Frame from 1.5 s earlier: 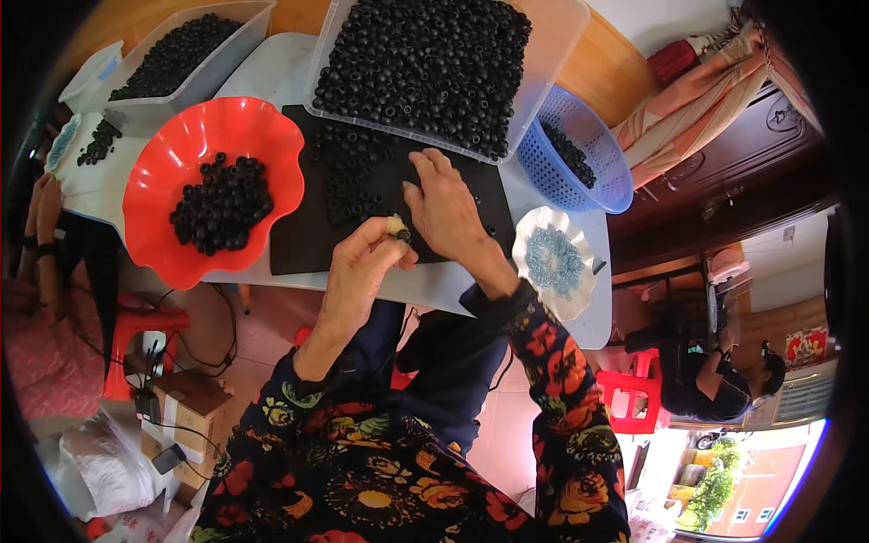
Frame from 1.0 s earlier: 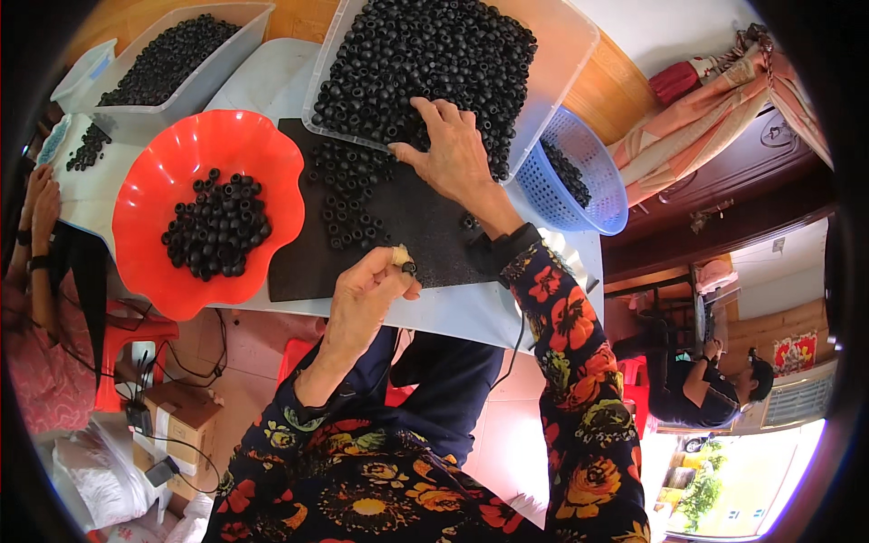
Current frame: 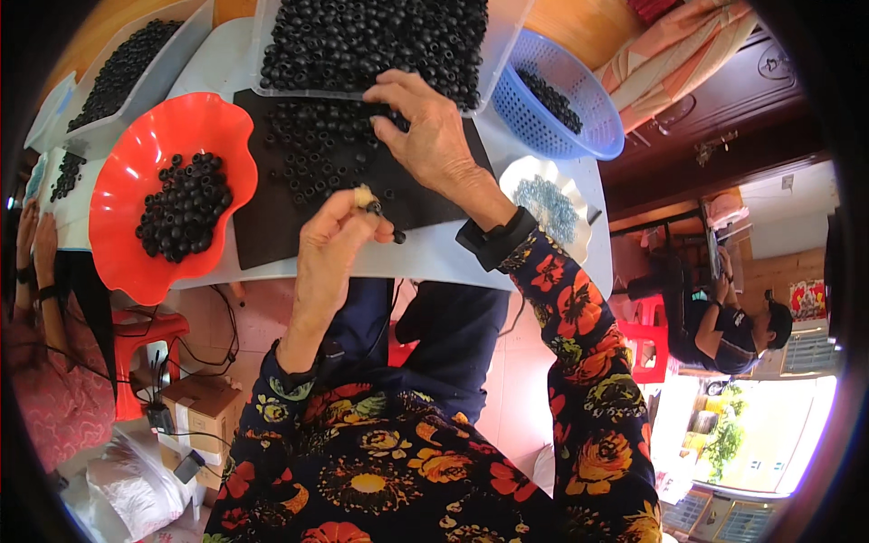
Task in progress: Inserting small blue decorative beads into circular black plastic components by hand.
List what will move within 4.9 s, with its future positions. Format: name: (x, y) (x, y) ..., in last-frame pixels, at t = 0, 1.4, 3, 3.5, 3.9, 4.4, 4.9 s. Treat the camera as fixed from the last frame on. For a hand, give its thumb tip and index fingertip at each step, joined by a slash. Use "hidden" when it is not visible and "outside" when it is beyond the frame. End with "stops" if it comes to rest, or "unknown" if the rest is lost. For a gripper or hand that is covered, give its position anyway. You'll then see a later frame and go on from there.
round black plastic component: (373, 208) (349, 216) (351, 216) (386, 223) stops
left hand: (369, 217)/(378, 203) (341, 225)/(351, 207) (344, 225)/(355, 207) (378, 231)/(389, 219) (383, 236)/(395, 223) stops
right hand: (381, 123)/(374, 101) (408, 193)/(405, 179) (386, 171)/(385, 157) (420, 223)/(403, 212) (414, 230)/(400, 217) (410, 228)/(401, 210) (403, 235)/(397, 207)

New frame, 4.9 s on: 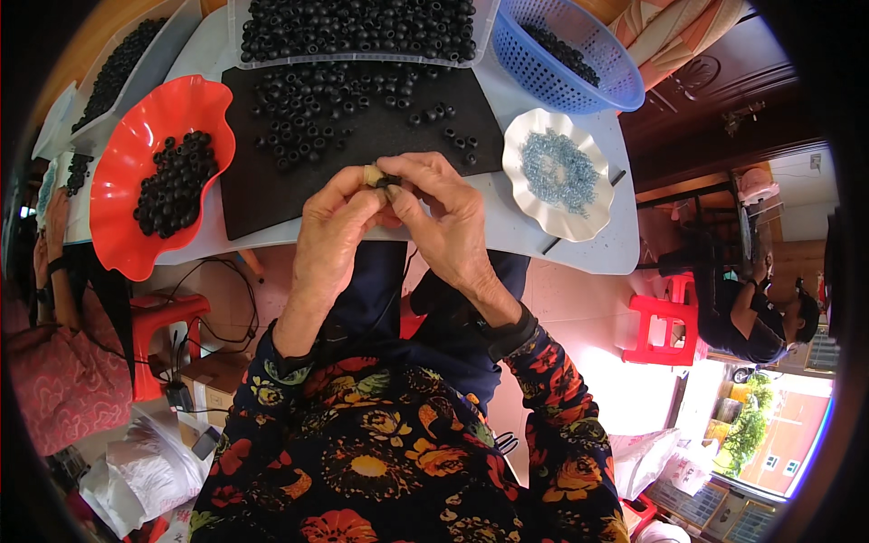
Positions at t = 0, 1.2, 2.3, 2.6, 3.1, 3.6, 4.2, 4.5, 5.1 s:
round black plastic component: (384, 182) (398, 194) (391, 188) (396, 193) (395, 195) (393, 196) (396, 195) (400, 196) (403, 192)
left hand: (375, 194)/(390, 182) (390, 204)/(400, 194) (382, 195)/(391, 192) (389, 198)/(395, 194) (388, 208)/(400, 199) (388, 210)/(399, 196) (385, 203)/(393, 200) (391, 203)/(400, 202) (390, 191)/(401, 196)
right hand: (396, 196)/(387, 165) (412, 193)/(403, 179) (399, 214)/(390, 177) (394, 214)/(393, 173) (407, 193)/(394, 179) (411, 197)/(396, 184) (385, 218)/(391, 178) (388, 215)/(395, 180) (391, 207)/(396, 175)

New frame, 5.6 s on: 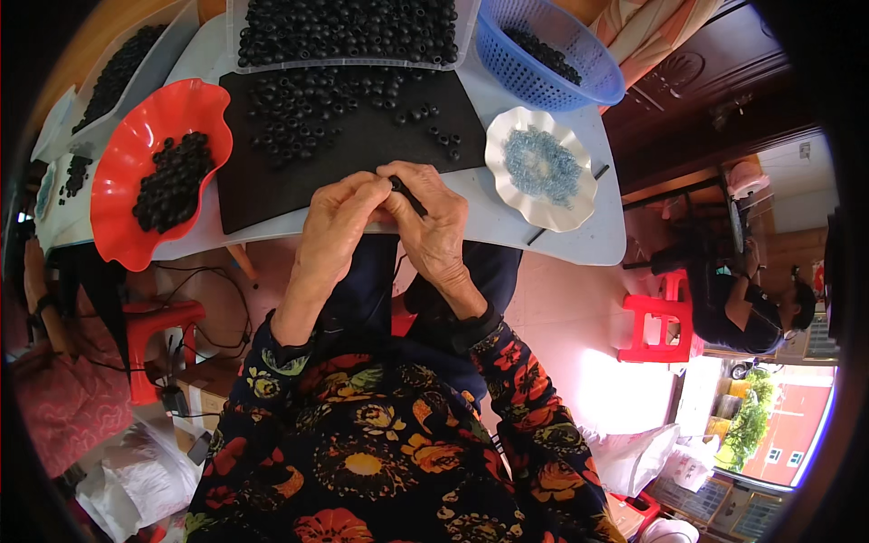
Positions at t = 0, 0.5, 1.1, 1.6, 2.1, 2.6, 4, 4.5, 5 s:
round black plastic component: (395, 182) (424, 165) (430, 170) (422, 184) hidden hidden hidden hidden hidden
round black plastic component: hidden hidden hidden hidden hidden hidden (419, 91) (393, 113) (375, 169)
left hand: (379, 184)/(394, 192) (358, 164)/(383, 174) (384, 219)/(399, 219) (355, 173)/(373, 176) (366, 176)/(384, 175) (376, 180)/(395, 190) (373, 180)/(390, 184) (366, 171)/(386, 166) (354, 169)/(370, 159)
right hand: (385, 195)/(389, 171) (407, 173)/(408, 162) (411, 176)/(414, 156) (409, 195)/(408, 179) (495, 58)/(490, 53) (396, 105)/(380, 96) (423, 96)/(411, 84) (401, 125)/(400, 109) (386, 179)/(382, 162)

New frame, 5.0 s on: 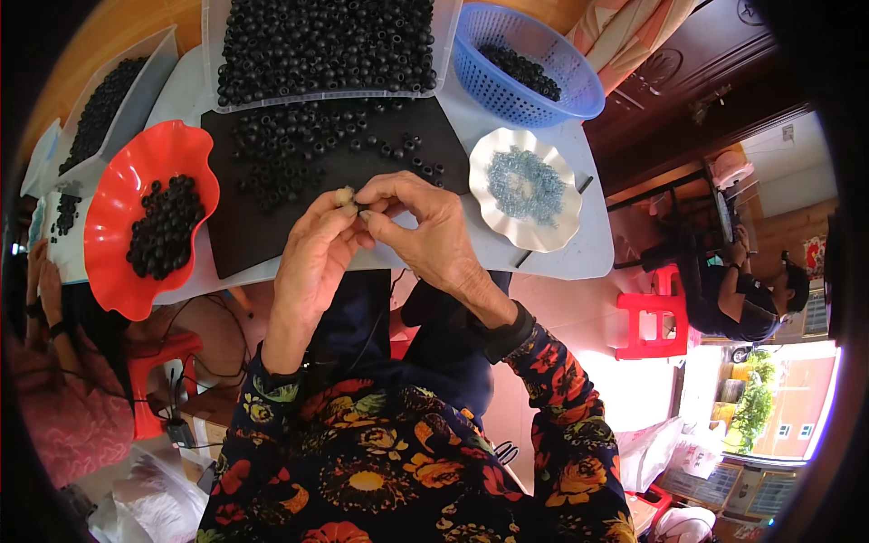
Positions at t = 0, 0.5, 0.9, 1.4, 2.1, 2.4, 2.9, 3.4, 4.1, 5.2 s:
round black plastic component: (361, 206) (372, 214) (378, 224) (377, 230) (377, 248) (368, 241) (352, 218) (346, 216) stops
left hand: (340, 207)/(356, 195) (370, 223)/(376, 205) (374, 232)/(384, 220) (372, 236)/(381, 227) (370, 252)/(377, 242) (360, 250)/(371, 234) (343, 224)/(356, 211) (339, 223)/(350, 207) (334, 213)/(344, 200) (334, 219)/(347, 207)
right hand: (373, 217)/(367, 200) (386, 225)/(391, 209) (390, 238)/(399, 228) (391, 237)/(392, 225) (398, 259)/(408, 251) (419, 254)/(419, 248) (393, 125)/(392, 122) (367, 192)/(362, 187) (527, 190)/(516, 185) (523, 178)/(512, 165)

